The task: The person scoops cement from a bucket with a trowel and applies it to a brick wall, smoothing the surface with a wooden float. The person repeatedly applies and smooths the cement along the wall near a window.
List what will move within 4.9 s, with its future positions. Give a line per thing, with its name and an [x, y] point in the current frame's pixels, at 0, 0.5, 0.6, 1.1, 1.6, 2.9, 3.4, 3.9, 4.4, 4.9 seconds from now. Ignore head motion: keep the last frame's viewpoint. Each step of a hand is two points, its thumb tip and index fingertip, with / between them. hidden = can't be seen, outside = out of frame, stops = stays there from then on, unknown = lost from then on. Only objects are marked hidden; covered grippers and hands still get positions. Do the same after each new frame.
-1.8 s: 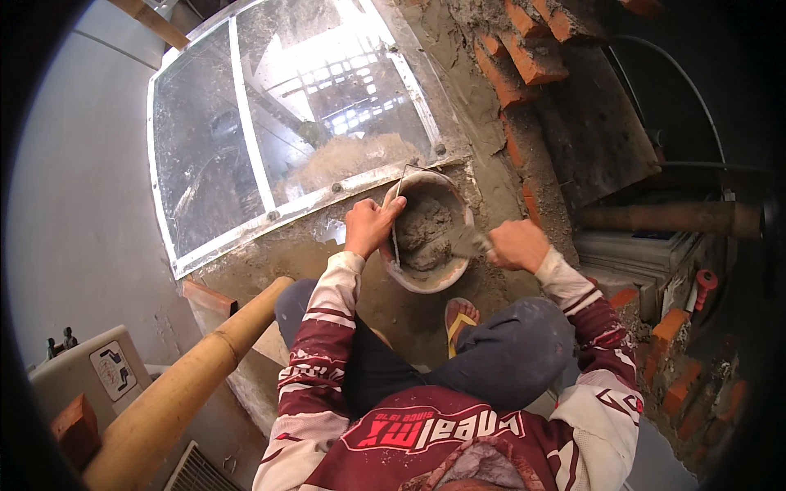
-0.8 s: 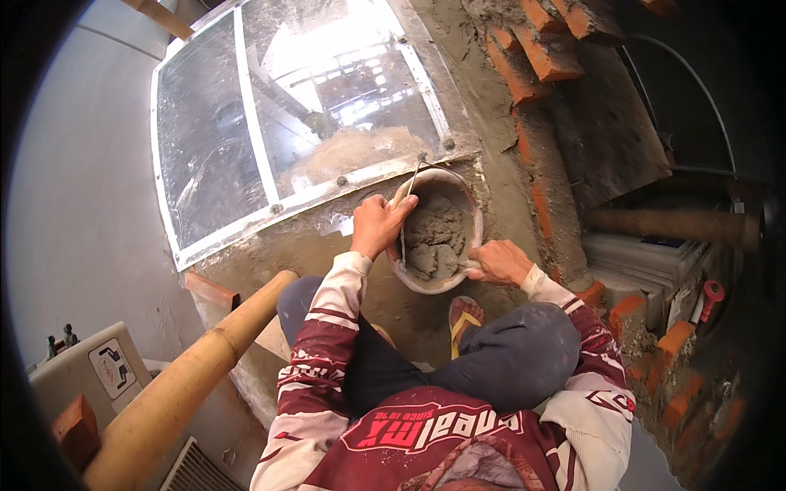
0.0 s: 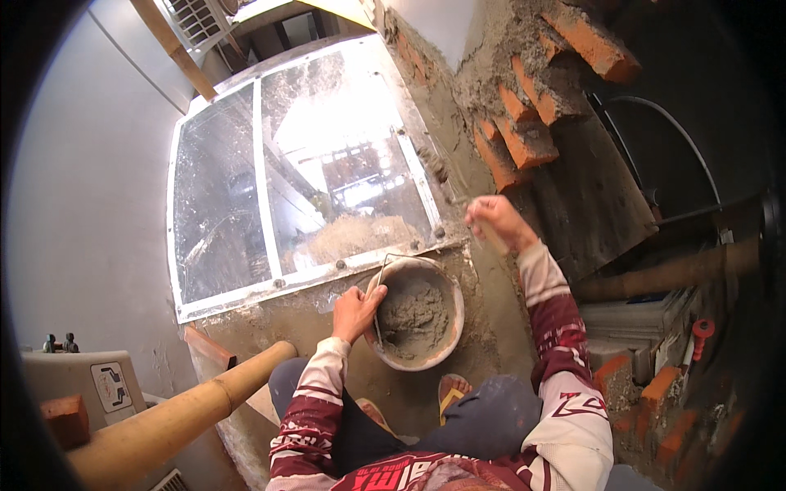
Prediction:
pointed metal trowel with wooden handle: [467, 206] [467, 192] [467, 195] [467, 156] [475, 153] [455, 174] [478, 171] [457, 156] [456, 189] [453, 172]
left hand: [384, 288]/[362, 306] [382, 291]/[362, 308] [381, 291]/[363, 308] [373, 292]/[358, 308] [365, 296]/[353, 311] [374, 305]/[359, 318] stops
right hand: [472, 205]/[472, 215] [470, 208]/[475, 207] [462, 208]/[472, 200] [455, 177]/[464, 174] [458, 170]/[469, 168] [448, 189]/[451, 188] [463, 192]/[472, 184] [449, 171]/[453, 169] [450, 204]/[455, 202] [447, 187]/[449, 189]

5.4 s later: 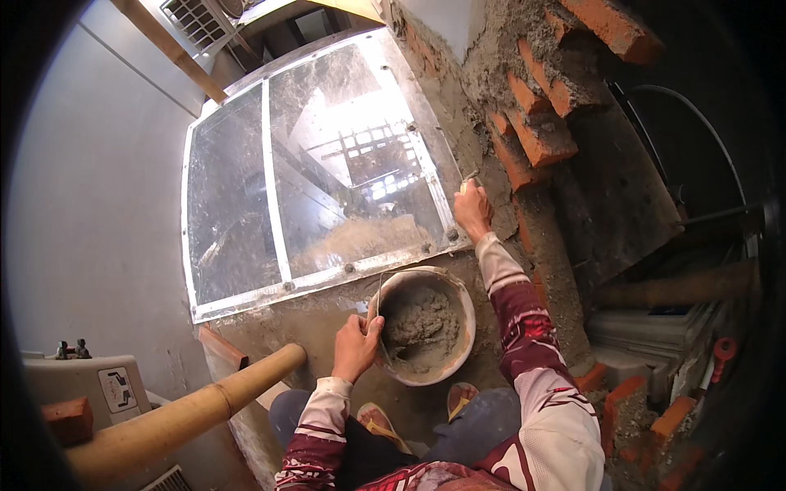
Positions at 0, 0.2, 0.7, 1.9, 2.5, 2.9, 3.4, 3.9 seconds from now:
pointed metal trowel with wooden handle: [469, 177] [465, 168] [489, 163] [464, 163] [486, 149] [469, 165] [468, 155] [486, 222]
right hand: [461, 195]/[471, 184] [456, 183]/[464, 178] [471, 188]/[486, 174] [455, 178]/[461, 179] [467, 173]/[479, 164] [460, 176]/[458, 186] [462, 161]/[457, 171] [494, 223]/[481, 218]

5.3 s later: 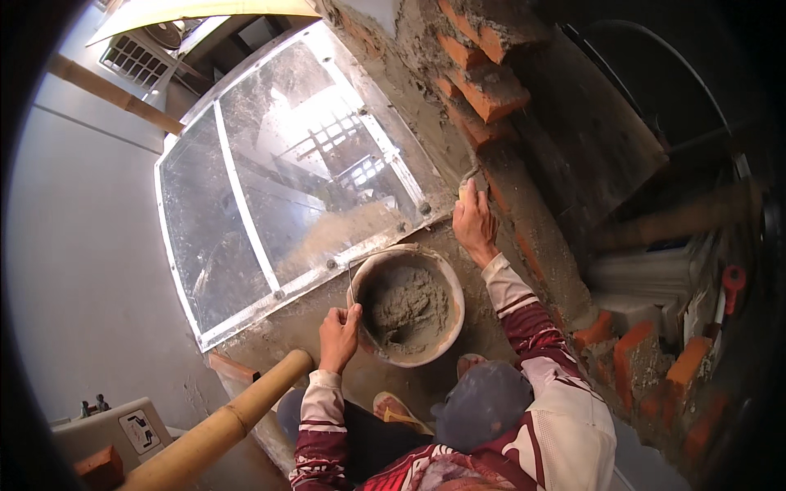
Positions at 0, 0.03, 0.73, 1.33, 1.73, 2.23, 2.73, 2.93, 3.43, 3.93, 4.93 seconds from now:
round cement bucket with wire handle: [407, 304] [408, 304] [428, 294] [423, 300] stops
pointed metal trowel with wooden handle: [470, 176] [471, 179] [451, 301] [449, 305] [448, 326] [487, 280] [453, 315] [472, 295] [455, 328] [461, 264] [431, 152]
left hand: [356, 304]/[349, 320] [357, 302]/[350, 318] [403, 286]/[388, 303] [398, 287]/[380, 302] [399, 291]/[378, 305] [402, 289]/[383, 304] [398, 292]/[379, 305] [401, 293]/[382, 305] [404, 293]/[384, 308] [389, 288]/[375, 304] [396, 302]/[377, 314]
right hand: [461, 201]/[474, 177] [463, 204]/[476, 179] [470, 311]/[476, 302] [480, 320]/[475, 309] [471, 327]/[480, 319] [509, 297]/[511, 291] [485, 328]/[486, 317] [501, 309]/[503, 303] [475, 333]/[481, 322] [485, 287]/[498, 279] [425, 168]/[436, 160]

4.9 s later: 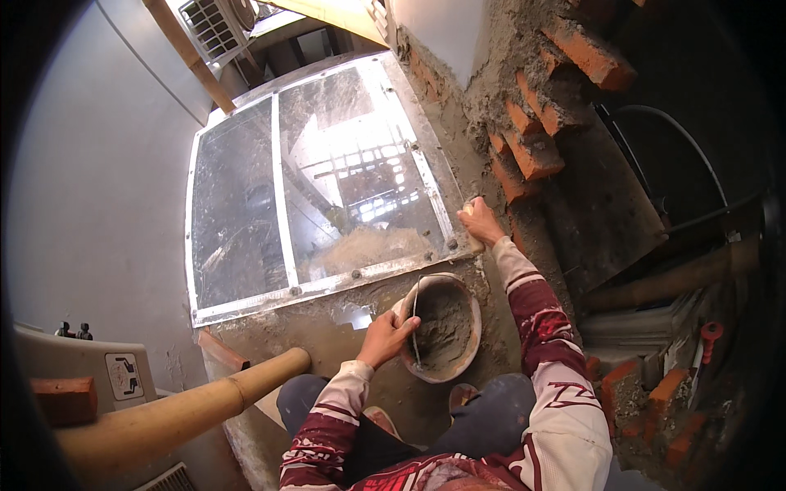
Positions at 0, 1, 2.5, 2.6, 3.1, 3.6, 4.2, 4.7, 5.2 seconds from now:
round cement bucket with wire handle: [438, 327] [438, 327] [434, 327] [432, 327] [416, 328] [412, 327] [435, 320] stops
pointed metal trowel with wooden handle: [469, 199] [491, 162] [479, 203] [476, 217] [456, 246] [461, 250] [455, 342] [463, 344] [454, 341]
left hand: [418, 320]/[395, 330] [416, 320]/[394, 331] [404, 323]/[383, 336] [400, 323]/[381, 336] [370, 320]/[358, 330] [364, 318]/[354, 332] [408, 308]/[391, 324] stops
right hand: [462, 211]/[471, 207] [477, 179]/[488, 175] [473, 215]/[479, 213] [472, 233]/[478, 228] [466, 266]/[470, 260] [481, 264]/[481, 254] [474, 347]/[478, 344] [483, 349]/[493, 346] [474, 356]/[477, 347]

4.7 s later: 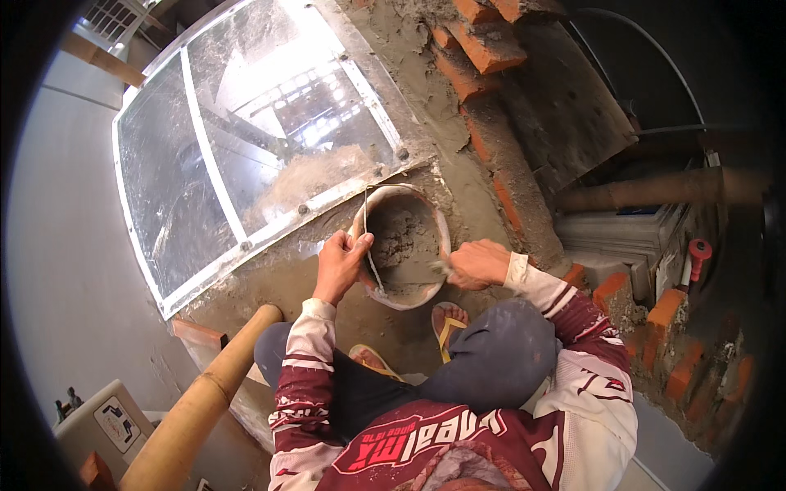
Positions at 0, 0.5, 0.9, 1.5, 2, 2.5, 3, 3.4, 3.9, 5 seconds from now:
round cement bucket with wire handle: [402, 245] [399, 245] [400, 246] [397, 246] [393, 247] [393, 248] [390, 249] [388, 250] [386, 250] [368, 252]
pointed metal trowel with wooden handle: [435, 266] [424, 263] [453, 255] [431, 257] [433, 250] [479, 195] [466, 205] [462, 201] [479, 201] [462, 172]
left hand: [368, 237]/[352, 256] [365, 234]/[348, 254] [370, 236]/[350, 254] [363, 235]/[345, 254] [351, 238]/[336, 253] [349, 240]/[335, 257] [340, 239]/[326, 258] [337, 242]/[326, 259] [337, 241]/[326, 259] [313, 248]/[304, 262]
right hand: [459, 270]/[468, 264] [450, 278]/[451, 266] [474, 259]/[482, 254] [457, 274]/[467, 266] [457, 268]/[468, 264] [486, 207]/[487, 217] [455, 226]/[470, 215] [457, 218]/[467, 211] [469, 216]/[482, 203] [456, 184]/[462, 182]

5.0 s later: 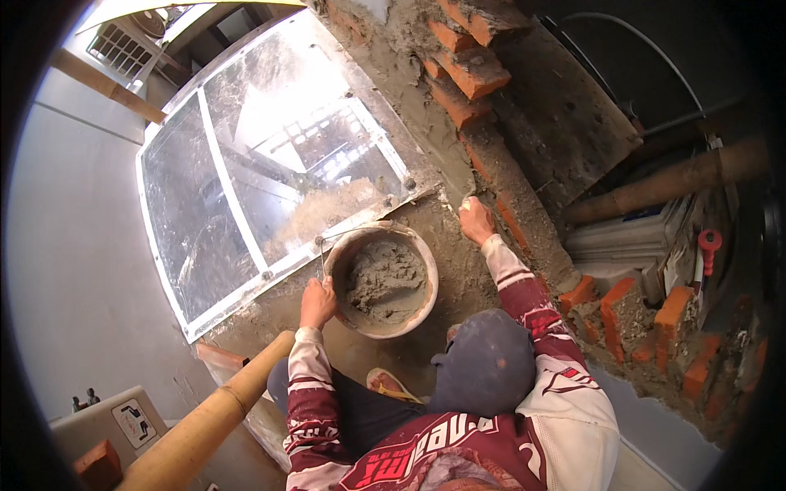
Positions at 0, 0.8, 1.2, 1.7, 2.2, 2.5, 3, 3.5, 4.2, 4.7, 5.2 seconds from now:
pointed metal trowel with wooden handle: [468, 196] [449, 180] [445, 190] [454, 165] [439, 148] [443, 148] [442, 156] [397, 257] [402, 263] [398, 256] [386, 265]
wooden plastering float: [272, 393] [272, 393] [272, 393] [272, 393] [272, 393] [272, 393] [272, 393] [272, 393] [327, 409] [323, 459] [284, 433]
left hand: [329, 276]/[321, 289] [339, 279]/[317, 288] [342, 281]/[318, 289] [342, 281]/[317, 289] [341, 283]/[319, 290] [343, 282]/[319, 289] [341, 284]/[320, 289] [295, 389]/[291, 387] [342, 414]/[329, 423] [331, 482]/[323, 479] [298, 456]/[291, 444]
right hand: [462, 209]/[469, 207] [445, 191]/[452, 191] [446, 202]/[451, 201] [446, 182]/[454, 178] [434, 163]/[440, 158] [433, 165]/[443, 160] [441, 178]/[445, 165] [421, 265]/[420, 258] [434, 273]/[433, 262] [425, 274]/[428, 262] [414, 281]/[414, 275]

